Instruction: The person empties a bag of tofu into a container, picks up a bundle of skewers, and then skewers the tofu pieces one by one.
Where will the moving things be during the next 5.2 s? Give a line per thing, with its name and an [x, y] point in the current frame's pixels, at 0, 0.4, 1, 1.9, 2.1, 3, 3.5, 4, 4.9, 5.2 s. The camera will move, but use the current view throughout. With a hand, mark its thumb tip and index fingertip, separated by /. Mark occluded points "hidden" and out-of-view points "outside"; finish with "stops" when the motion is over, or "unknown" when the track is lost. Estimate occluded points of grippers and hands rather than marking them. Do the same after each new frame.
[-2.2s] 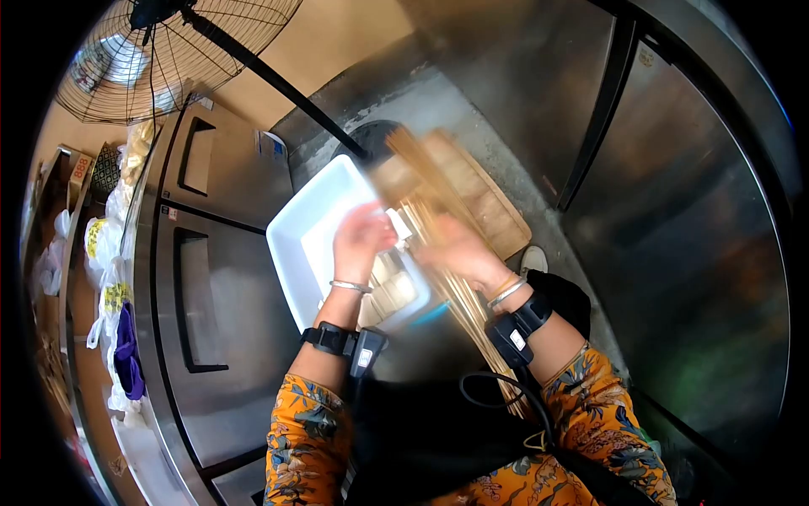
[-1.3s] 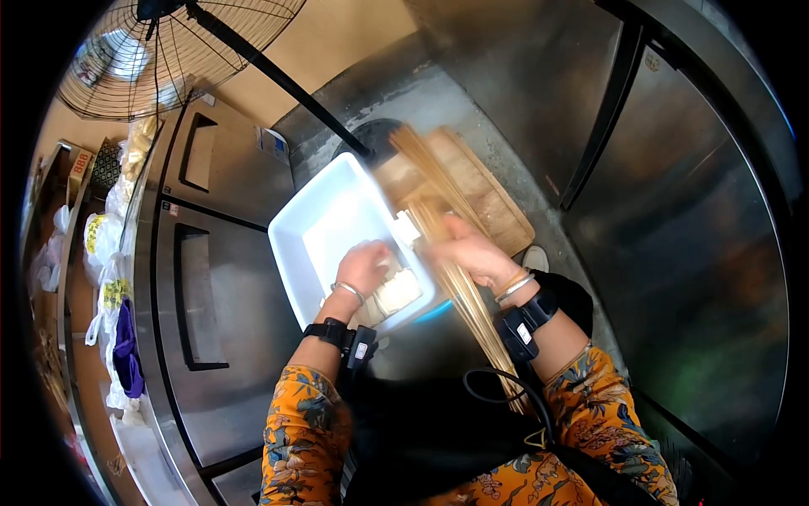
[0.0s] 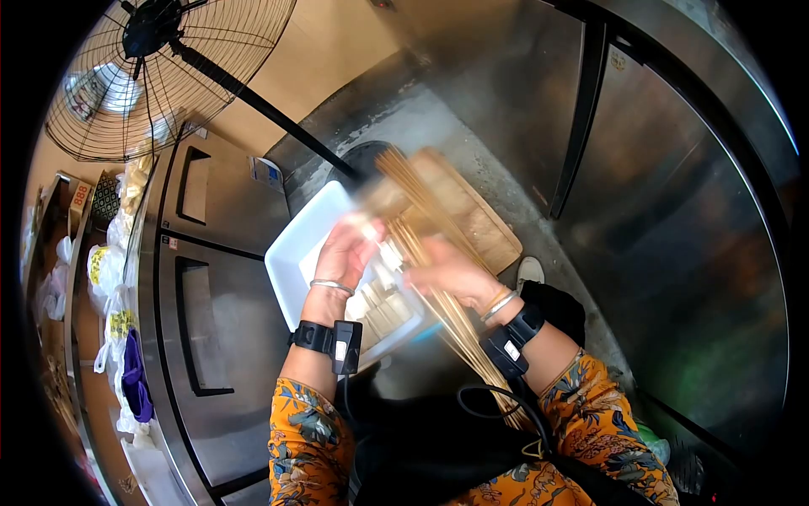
bundle of bamboo skewers: [449, 310] [449, 308] [455, 309] [464, 314] [466, 313] [452, 316] [450, 315] [453, 319] [452, 309] [450, 308]
white tofu piece: [369, 231] [369, 230] [396, 241] [412, 250] [413, 249] hidden hidden hidden hidden hidden
white tofu piece: hidden hidden hidden hidden hidden hidden [380, 286] [355, 294] [358, 244] [363, 239]
left hand: [360, 227]/[363, 214] [366, 233]/[366, 219] [384, 248]/[377, 230] [439, 307]/[441, 289] [449, 334]/[451, 307] [371, 299]/[372, 290] [380, 287]/[377, 279] [349, 295]/[349, 283] [347, 241]/[354, 235] [352, 237]/[363, 230]
right hand: [407, 278]/[407, 260] [409, 274]/[408, 259] [413, 269]/[416, 248] [430, 264]/[433, 244] [431, 267]/[427, 254] [423, 275]/[423, 283] [416, 279]/[412, 273] [415, 278]/[409, 271] [410, 276]/[413, 255] [409, 279]/[419, 257]

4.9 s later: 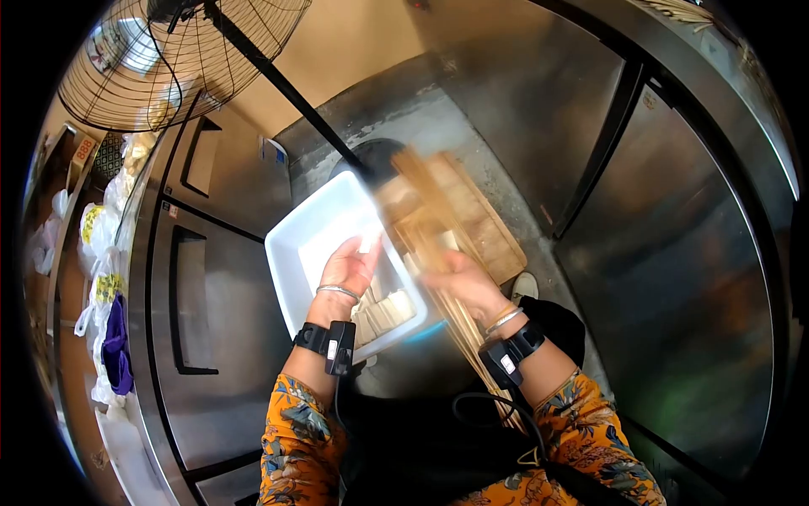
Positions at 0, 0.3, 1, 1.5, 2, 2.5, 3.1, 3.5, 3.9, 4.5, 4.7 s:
white tofu piece: [369, 238] [374, 233] [373, 224] [377, 220] [376, 221] [390, 229] [414, 243] hidden hidden hidden hidden
white tofu piece: hidden hidden hidden hidden hidden hidden hidden hidden [384, 283] [355, 242] [351, 240]
left hand: [358, 233]/[365, 227] [364, 229]/[375, 224] [365, 217]/[368, 209] [372, 217]/[370, 208] [369, 216]/[368, 206] [385, 226]/[383, 214] [379, 265]/[368, 257] [379, 284]/[372, 277] [389, 292]/[373, 288] [359, 246]/[358, 238] [360, 243]/[355, 234]

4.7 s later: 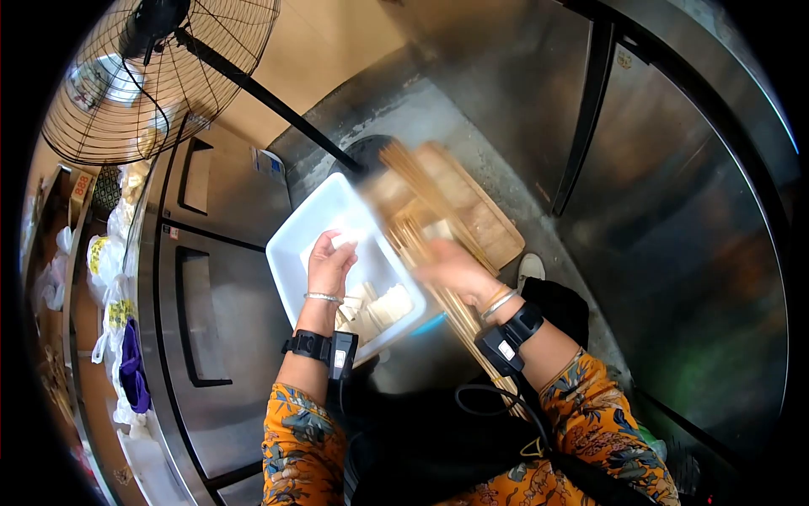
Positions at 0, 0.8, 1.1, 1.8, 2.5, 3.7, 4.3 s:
white tofu piece: [343, 240] [368, 229] [368, 226] [390, 239] [396, 240] hidden hidden
white tofu piece: hidden hidden hidden hidden [352, 290] [369, 229] [381, 232]
left hand: [351, 242]/[346, 234] [358, 222]/[359, 213] [362, 221]/[362, 210] [385, 243]/[382, 224] [350, 297]/[351, 284] [360, 217]/[364, 209] [376, 230]/[377, 221]
right hand: [415, 273]/[430, 243] [414, 275]/[418, 251] stops

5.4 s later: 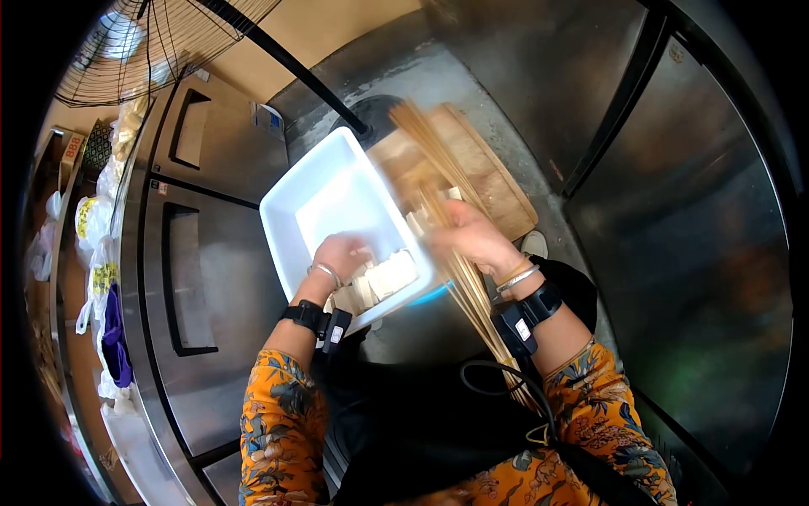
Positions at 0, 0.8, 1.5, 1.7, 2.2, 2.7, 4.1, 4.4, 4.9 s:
white tofu piece: [362, 258] [364, 200] [369, 181] [378, 187] [400, 201] [415, 202] hidden hidden hidden
white tofu piece: hidden hidden hidden hidden hidden hidden [341, 208] [367, 204] [384, 186]
left hand: [365, 257]/[359, 247] [354, 193]/[358, 181] [379, 186]/[374, 170] [385, 190]/[383, 176] [406, 202]/[401, 190] [361, 239]/[353, 235] [334, 203]/[340, 200] [355, 195]/[362, 180] [379, 187]/[379, 171]
right hand: [427, 236]/[424, 215] [424, 239]/[439, 201] [422, 241]/[432, 206] [422, 240]/[426, 210] [425, 235]/[427, 211] [431, 232]/[435, 206] [428, 236]/[431, 210] [426, 238]/[436, 207] [424, 241]/[423, 216]

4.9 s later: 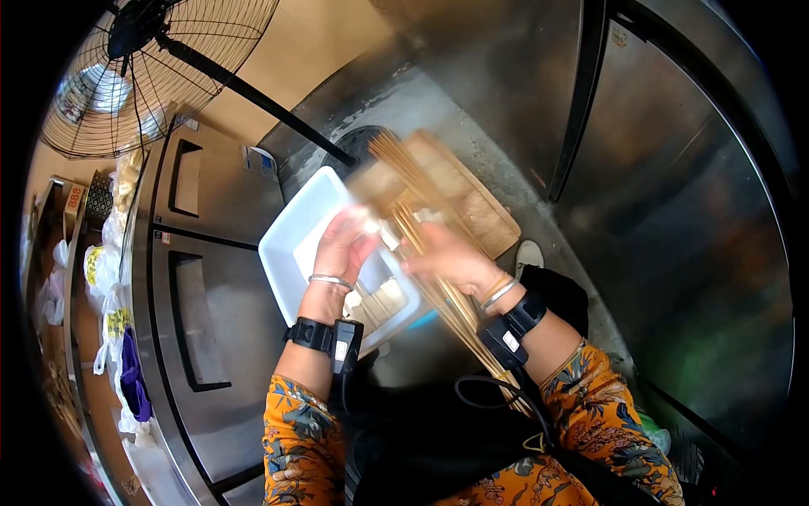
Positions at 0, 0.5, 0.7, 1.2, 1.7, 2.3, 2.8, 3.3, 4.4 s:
white tofu piece: [365, 220] [359, 218] [363, 219] [391, 237] [391, 243] hidden hidden hidden hidden
white tofu piece: hidden hidden hidden hidden [353, 294] [352, 277] [351, 233] [366, 220] [395, 231]
left hand: [361, 222]/[359, 207] [362, 223]/[359, 209] [367, 228]/[364, 212] [388, 238]/[385, 223] [355, 290]/[345, 286] [344, 277]/[343, 266] [343, 232]/[349, 216] [356, 216]/[358, 200] [395, 234]/[391, 218]
right hand: [404, 267]/[403, 244] [405, 267]/[404, 244] [405, 264]/[404, 243] [412, 260]/[414, 244] [413, 259]/[413, 240] [414, 261]/[408, 238] [411, 261]/[426, 218] [410, 262]/[408, 244] [415, 256]/[415, 231]

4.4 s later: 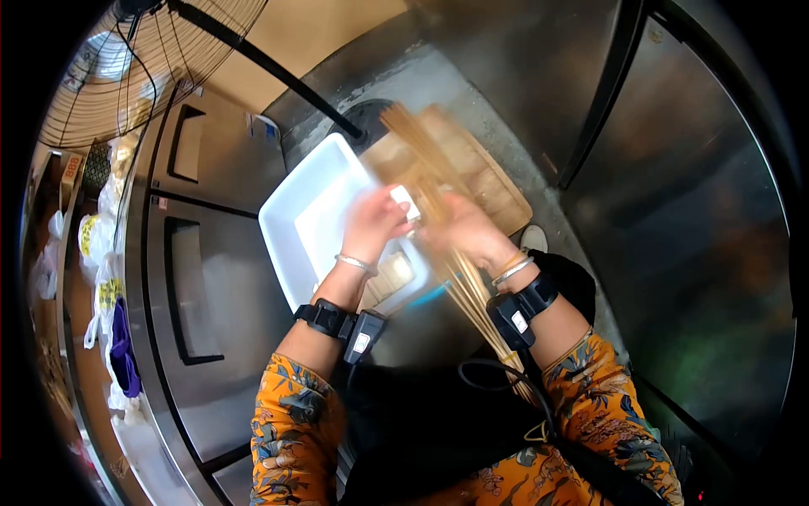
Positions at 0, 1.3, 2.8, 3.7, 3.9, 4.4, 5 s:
white tofu piece: hidden [346, 215] [402, 205] [412, 205] [410, 205] [407, 205] [410, 200]
white tofu piece: hidden hidden hidden [350, 270] [352, 264] [342, 209] [385, 186]
left hand: [405, 206]/[400, 189] [334, 212]/[334, 202] [390, 200]/[392, 190] [354, 266]/[345, 264] [354, 267]/[349, 259] [330, 208]/[333, 195] [371, 173]/[376, 165]

